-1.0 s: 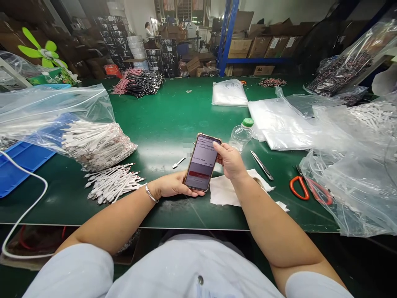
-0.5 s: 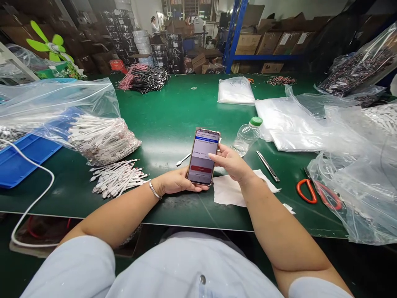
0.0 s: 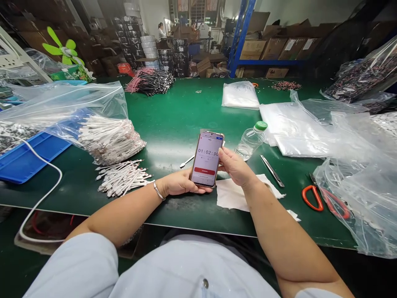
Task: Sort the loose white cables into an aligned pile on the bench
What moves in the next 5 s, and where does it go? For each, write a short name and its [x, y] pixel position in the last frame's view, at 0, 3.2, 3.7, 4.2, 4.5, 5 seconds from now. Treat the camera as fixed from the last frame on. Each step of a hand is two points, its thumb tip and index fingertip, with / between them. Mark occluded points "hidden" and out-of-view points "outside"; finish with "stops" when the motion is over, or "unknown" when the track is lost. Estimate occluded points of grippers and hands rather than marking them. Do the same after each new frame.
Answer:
smartphone: [207, 159] [302, 150] [302, 150] [302, 150] [302, 150] hidden
small bunch of white cables: hidden [219, 149] [207, 161] [200, 163] [190, 136] [196, 158]
left hand: [200, 192]/[212, 176] [231, 153]/[210, 149] [209, 166]/[207, 161] [197, 163]/[197, 162] [189, 147]/[193, 145] [196, 162]/[200, 161]

